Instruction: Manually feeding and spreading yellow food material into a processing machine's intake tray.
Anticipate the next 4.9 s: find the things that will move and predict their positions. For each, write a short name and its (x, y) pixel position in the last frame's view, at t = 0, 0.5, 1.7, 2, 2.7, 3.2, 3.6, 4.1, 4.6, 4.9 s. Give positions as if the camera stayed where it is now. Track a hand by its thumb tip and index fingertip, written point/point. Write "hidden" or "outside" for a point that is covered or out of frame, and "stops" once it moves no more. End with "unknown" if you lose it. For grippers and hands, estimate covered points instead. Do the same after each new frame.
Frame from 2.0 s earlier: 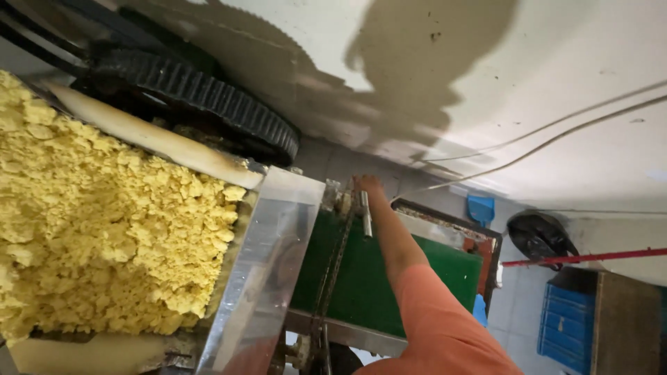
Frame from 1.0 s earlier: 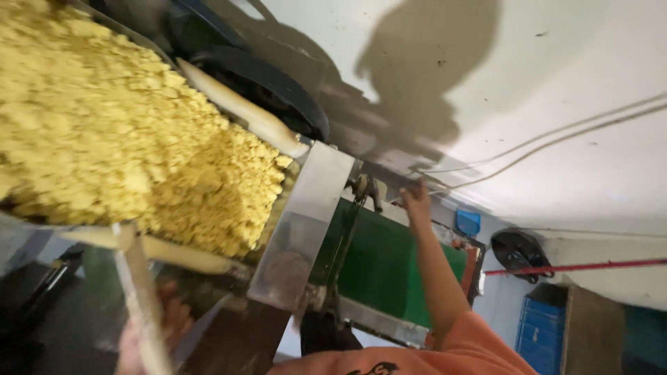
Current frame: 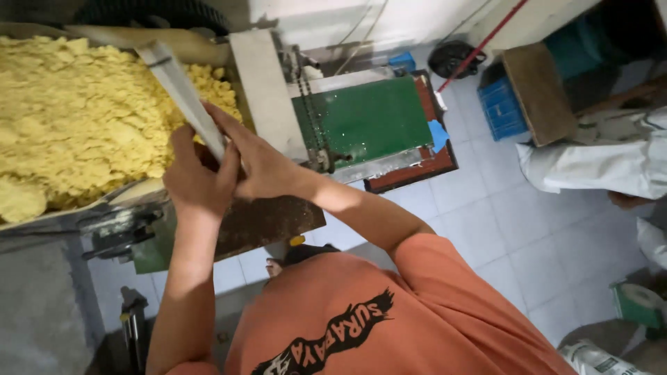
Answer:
white plastic dough scraper: (188, 104) (214, 58) (208, 84) (209, 80) (209, 84) (205, 80) (215, 77) (191, 88) (205, 76) (212, 80)
crumbly yellow dough: (89, 120) (89, 120) outside outside outside (2, 113) (15, 110) (7, 91) outside outside
left hand: (237, 148)/(200, 131) (170, 132)/(153, 92) (179, 158)/(179, 107) (186, 155)/(183, 111) (194, 154)/(198, 124) (200, 155)/(208, 134) (196, 147)/(198, 128) (167, 128)/(159, 88) (177, 129)/(177, 97) (186, 132)/(189, 114)
right hand: (223, 192)/(210, 111) (223, 73)/(229, 54) (219, 122)/(226, 93) (215, 123)/(226, 93) (215, 118)/(227, 101) (206, 121)/(218, 105) (225, 115)/(232, 95) (197, 122)/(204, 110) (217, 120)/(225, 96) (222, 116)/(231, 99)

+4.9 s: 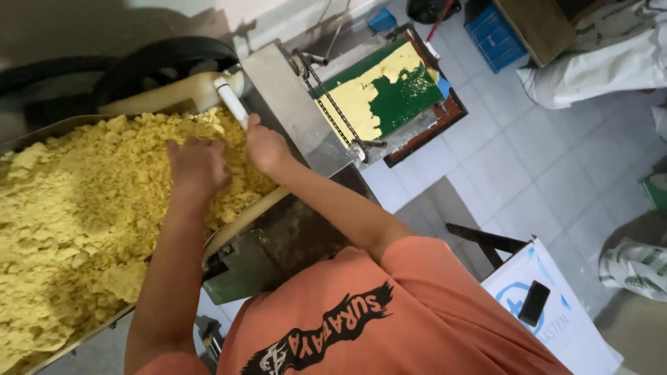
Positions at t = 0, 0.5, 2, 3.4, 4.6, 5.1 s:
white plastic dough scraper: (238, 110) (226, 126) (222, 128) (227, 122) (216, 132) (228, 125)
crumbly yellow dough: (104, 219) (94, 223) (99, 227) (64, 250) (54, 243) (41, 254)
left hand: (230, 167)/(224, 148) (202, 209)/(193, 181) (221, 200)/(220, 178) (199, 176)/(186, 168) (232, 194)/(208, 165) (235, 165)/(221, 158)
right hand: (259, 141)/(260, 122) (249, 155)/(249, 137) (243, 150)/(242, 142) (245, 153)/(251, 124) (244, 162)/(245, 145) (248, 153)/(249, 118)

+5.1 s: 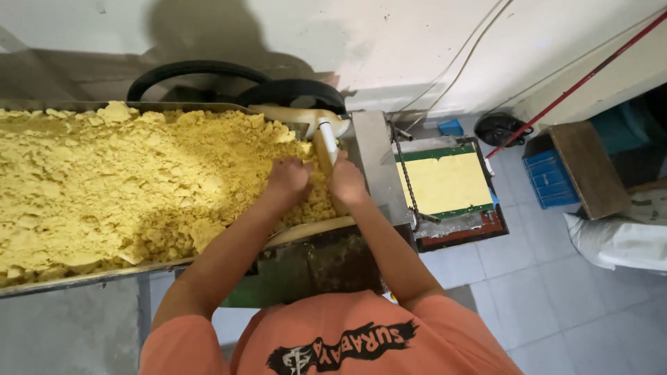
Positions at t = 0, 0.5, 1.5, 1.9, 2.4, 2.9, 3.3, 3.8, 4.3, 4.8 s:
white plastic dough scraper: (327, 152) (332, 151) (327, 156) (309, 154) (327, 152) (341, 151) (320, 152) (331, 155) (335, 160) (323, 156)
crumbly yellow dough: (146, 187) (147, 184) (159, 185) (148, 187) (139, 190) (149, 186) (154, 198) (157, 196) (160, 191) (165, 192)
left hand: (313, 185)/(303, 175) (270, 131)/(250, 117) (250, 213)/(262, 187) (253, 207)/(260, 184) (278, 194)/(281, 171) (292, 167)/(296, 161) (235, 165)/(199, 137) (246, 168)/(223, 163) (274, 181)/(265, 165) (283, 222)/(281, 205)
right hand: (332, 178)/(344, 153) (335, 175)/(349, 153) (329, 178)/(345, 158) (319, 180)/(322, 160) (335, 182)/(345, 156) (340, 173)/(355, 153) (327, 183)/(333, 161) (336, 181)/(349, 157) (337, 179)/(351, 161) (332, 187)/(338, 167)

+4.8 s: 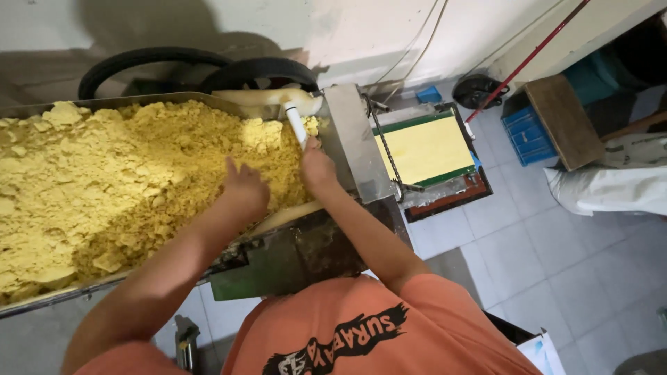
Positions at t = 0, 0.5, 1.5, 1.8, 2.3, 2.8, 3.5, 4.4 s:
white plastic dough scraper: (299, 133) (309, 124) (303, 131) (300, 127) (298, 129) (309, 127) (315, 132) (312, 123)
crumbly yellow dough: (135, 187) (160, 177) (148, 189) (134, 184) (128, 183) (136, 184) (147, 183) (133, 182)
left hand: (266, 205)/(262, 188) (248, 199)/(253, 172) (277, 152)/(283, 146) (228, 165)/(229, 156) (202, 209)/(197, 178) (250, 186)/(246, 137) (277, 194)/(280, 179) (193, 215)/(204, 168)
right hand: (312, 164)/(316, 143) (316, 152)/(327, 127) (313, 166)/(319, 137) (315, 156)/(315, 136) (310, 162)/(315, 137) (316, 154)/(328, 131) (322, 154)/(331, 135) (319, 152)/(332, 126)

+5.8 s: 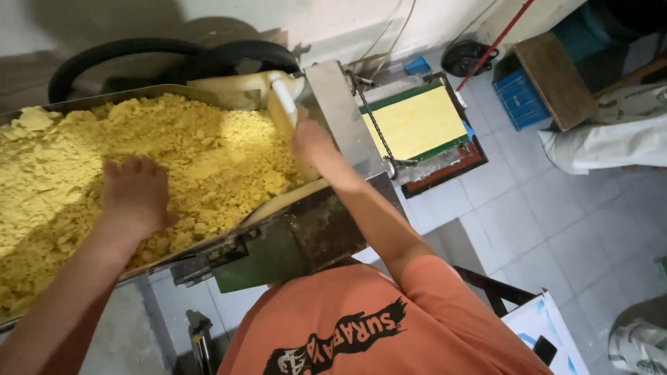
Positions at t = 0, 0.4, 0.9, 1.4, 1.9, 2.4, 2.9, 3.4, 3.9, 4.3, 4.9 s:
white plastic dough scraper: (283, 110) (288, 116) (280, 113) (293, 108) (283, 112) (291, 115) (297, 116) (286, 111) (300, 116) (286, 112) (288, 113)
crumbly yellow dough: (130, 182) (121, 186) (128, 191) (118, 183) (140, 192) (114, 193) (126, 188) (128, 183) (115, 187) (121, 190) (126, 185)
left hand: (177, 218)/(159, 186) (216, 184)/(207, 166) (259, 152)/(248, 139) (230, 190)/(240, 177) (158, 135)/(107, 108) (190, 144)/(156, 133) (266, 172)/(263, 156) (220, 223)/(225, 181) (230, 220)/(226, 175) (245, 181)/(238, 156) (246, 137)/(242, 130)
right hand: (300, 141)/(304, 110) (297, 146)/(307, 122) (292, 144)/(295, 129) (299, 138)/(311, 114) (294, 141)/(298, 115) (302, 145)/(308, 116) (304, 140)/(315, 114) (297, 145)/(305, 124) (304, 137)/(313, 118) (296, 146)/(306, 120) (297, 144)/(307, 117)

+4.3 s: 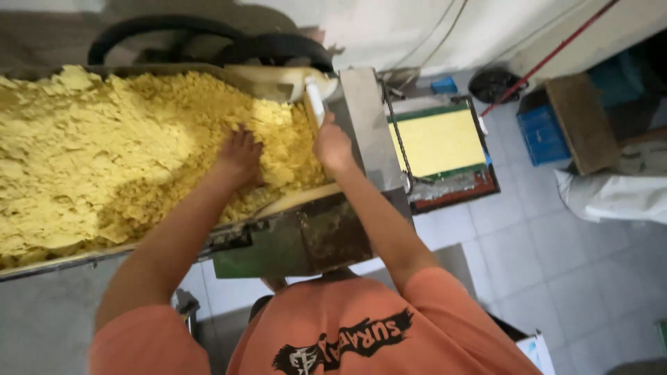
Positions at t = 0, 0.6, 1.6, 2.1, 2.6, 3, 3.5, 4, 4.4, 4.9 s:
crumbly yellow dough: (141, 158) (144, 154) (133, 165) (152, 159) (152, 156) (159, 142) (143, 152) (151, 157) (170, 152) (223, 139)
left hand: (261, 170)/(259, 144) (269, 126)/(267, 119) (216, 118)/(179, 79) (240, 132)/(218, 114) (264, 185)/(274, 172) (176, 226)/(179, 171) (227, 166)/(227, 157) (289, 176)/(283, 152) (217, 214)/(220, 193) (242, 184)/(238, 159)
right hand: (318, 143)/(332, 119) (321, 142)/(335, 117) (326, 142)/(330, 121) (329, 139)/(336, 124) (316, 146)/(330, 122) (328, 141)/(344, 117) (332, 135)/(346, 115) (328, 142)/(340, 123) (324, 140)/(328, 132) (322, 137)/(324, 126)

